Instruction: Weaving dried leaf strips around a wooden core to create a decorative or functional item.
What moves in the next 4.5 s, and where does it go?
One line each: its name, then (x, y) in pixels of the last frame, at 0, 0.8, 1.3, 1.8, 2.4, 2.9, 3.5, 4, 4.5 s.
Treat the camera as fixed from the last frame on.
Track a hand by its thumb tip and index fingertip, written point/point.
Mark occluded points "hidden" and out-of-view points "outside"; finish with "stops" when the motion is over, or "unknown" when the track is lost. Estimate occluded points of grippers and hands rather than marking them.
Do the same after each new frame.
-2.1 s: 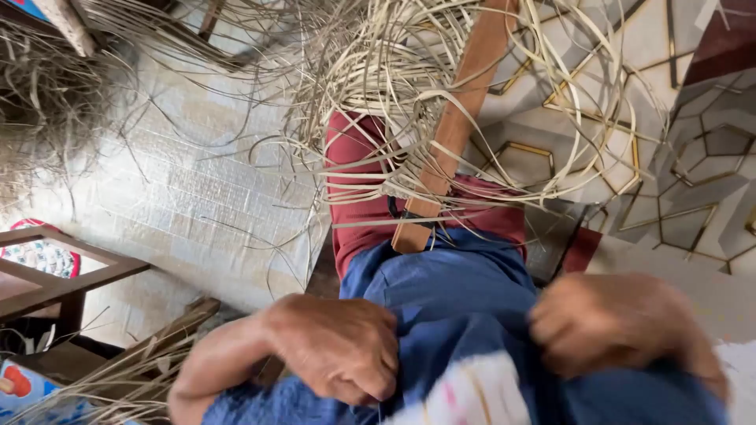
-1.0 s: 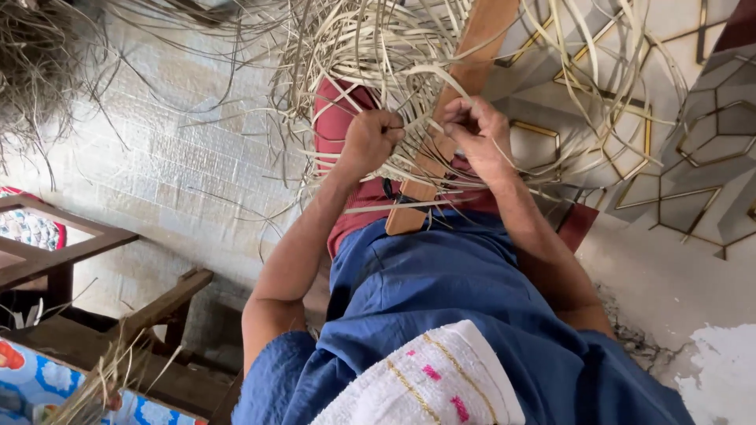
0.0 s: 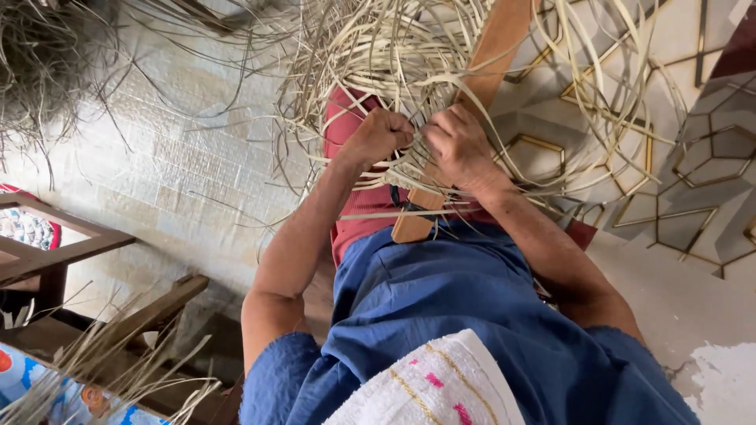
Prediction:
left hand: (414, 138)/(418, 139) (414, 141)/(415, 134) (394, 132)/(397, 125) (421, 137)/(410, 140) (418, 136)/(416, 138) (417, 140)/(419, 141) (417, 140)/(419, 143) (415, 137)/(420, 138) (423, 135)/(422, 139)
right hand: (425, 127)/(424, 132) (405, 161)/(414, 158) (458, 136)/(454, 135) (463, 123)/(464, 125) (436, 107)/(446, 123) (454, 127)/(455, 130) (423, 125)/(420, 126) (432, 143)/(439, 151) (444, 125)/(445, 122)

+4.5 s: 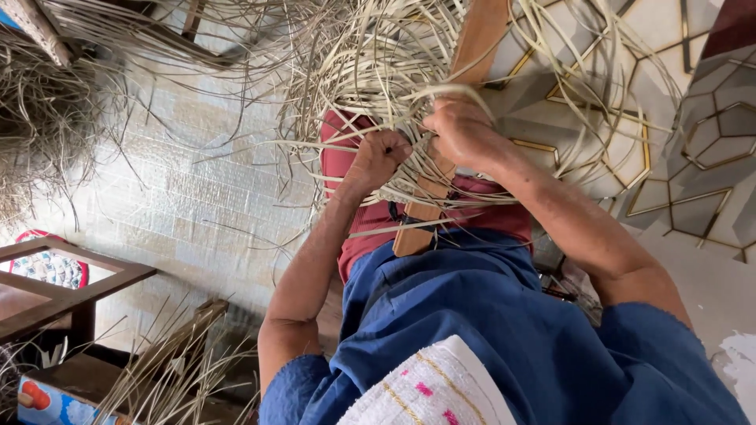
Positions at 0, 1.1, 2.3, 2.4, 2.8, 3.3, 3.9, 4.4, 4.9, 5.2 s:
right hand: (431, 137)/(432, 134) (463, 198)/(475, 193) (429, 179)/(444, 176) (437, 178)/(444, 174) (416, 160)/(423, 166) (416, 111)/(412, 113) (417, 168)/(426, 166) (438, 170)/(450, 163) (426, 152)/(432, 156) (428, 112)/(424, 115)

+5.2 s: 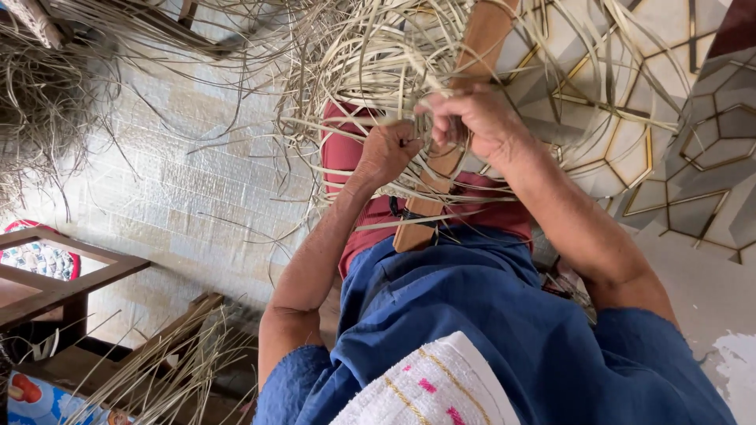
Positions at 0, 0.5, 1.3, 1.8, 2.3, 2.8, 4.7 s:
left hand: (421, 141)/(409, 143) (421, 134)/(413, 147) (425, 131)/(426, 135) (430, 133)/(420, 140) (424, 137)/(411, 146) (424, 133)/(412, 140) (428, 132)/(426, 130)
right hand: (433, 107)/(428, 110) (422, 118)/(448, 128) (448, 152)/(466, 142) (449, 140)/(457, 131) (439, 131)/(445, 144) (428, 114)/(446, 114) unknown

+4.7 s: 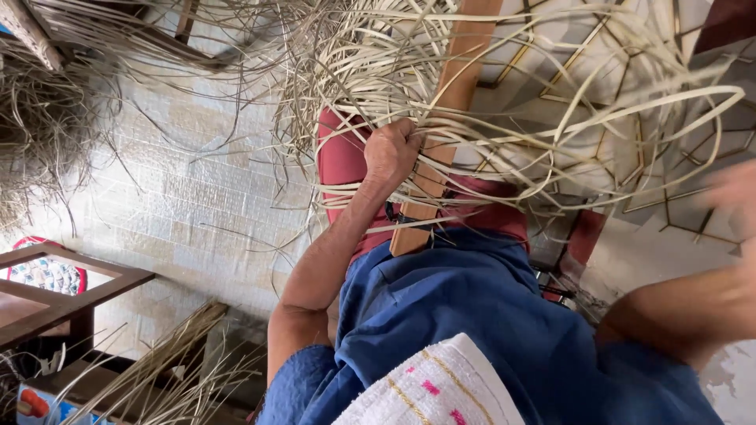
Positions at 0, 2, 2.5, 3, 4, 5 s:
wooden slat: (449, 120) (449, 120) (449, 120) (449, 120) (449, 120) (448, 102)
bunch of dried leaf strips: (387, 89) (384, 68) (390, 76) (397, 84) (383, 81) (383, 88)
left hand: (419, 138)/(418, 135) (486, 106)/(477, 133) (372, 54)/(351, 23) (481, 190)/(464, 181) unknown

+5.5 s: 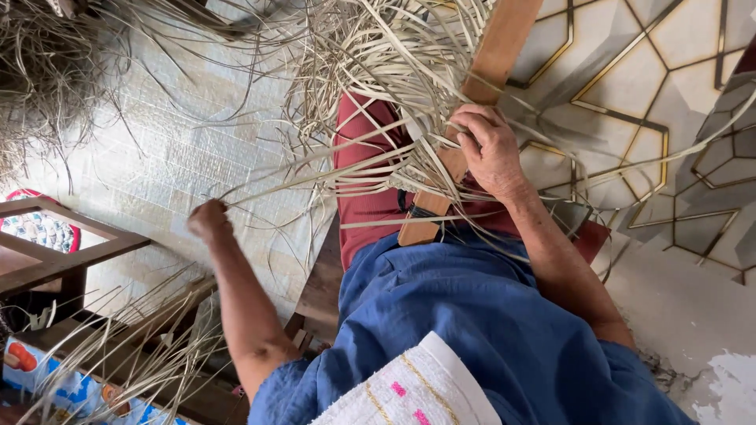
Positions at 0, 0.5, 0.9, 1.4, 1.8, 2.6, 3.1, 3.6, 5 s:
wooden slat: (477, 94) (465, 111) (478, 93) (478, 93) (478, 93) (478, 93) (485, 79) (480, 82) (445, 159)
bunch of dried leaf strips: (404, 77) (404, 71) (410, 65) (405, 63) (405, 61) (407, 65) (406, 62) (407, 60) (417, 139)
left hand: (226, 207)/(219, 209) (228, 177)/(191, 177) (422, 115)/(413, 139) (441, 123)/(415, 134) (443, 123)/(429, 122) (443, 124)/(432, 125) (425, 104)/(406, 107) (292, 114)/(292, 92) (343, 73)/(353, 46)
right hand: (460, 133)/(453, 120) (478, 104)/(471, 90) (468, 158)/(467, 161) (663, 150)/(671, 162) (491, 127)/(485, 114) (444, 126)/(439, 113) (440, 128)/(443, 119) (438, 126)/(436, 120) (376, 266)/(353, 223)

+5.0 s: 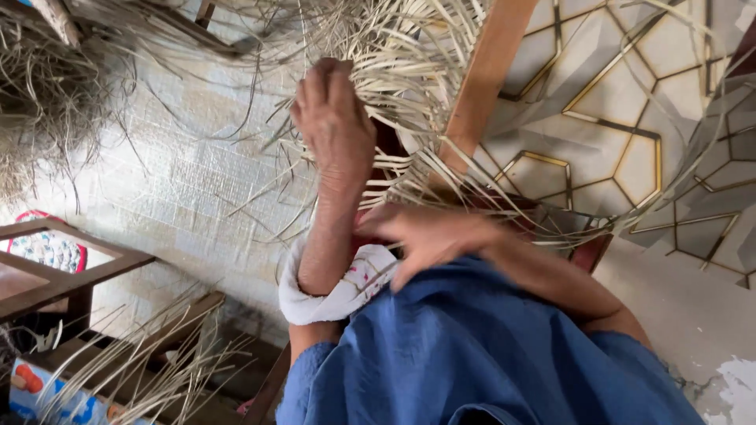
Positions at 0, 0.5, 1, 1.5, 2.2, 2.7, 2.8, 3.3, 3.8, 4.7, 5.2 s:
wooden slat: (472, 109) (472, 109) (472, 109) (472, 109) (472, 109) (472, 109) (472, 109) (454, 188) (473, 187) (485, 91) (490, 86)
white towel with pink marks: (337, 289) (337, 314) (467, 251) (479, 272) (392, 299) (350, 260) (392, 287) (378, 272) (339, 263) (365, 265) (365, 265)
left hand: (345, 92)/(353, 66) (372, 248)/(382, 166) (364, 275)/(371, 249) (484, 314)/(496, 284) (355, 304)/(366, 294) (398, 301)/(392, 285) (390, 303)/(389, 279) (399, 299)/(399, 285) (418, 263)/(416, 234) (439, 139)/(436, 140) (430, 150)/(424, 149)
right hand: (382, 281)/(358, 238) (375, 308)/(386, 298) (582, 240)/(578, 232) (488, 317)/(473, 281) (423, 312)/(403, 288) (418, 314)/(404, 275) (420, 288)/(414, 286) (425, 248)/(438, 247) (440, 257)/(444, 254) (459, 121)/(453, 101) (472, 115)/(464, 96)

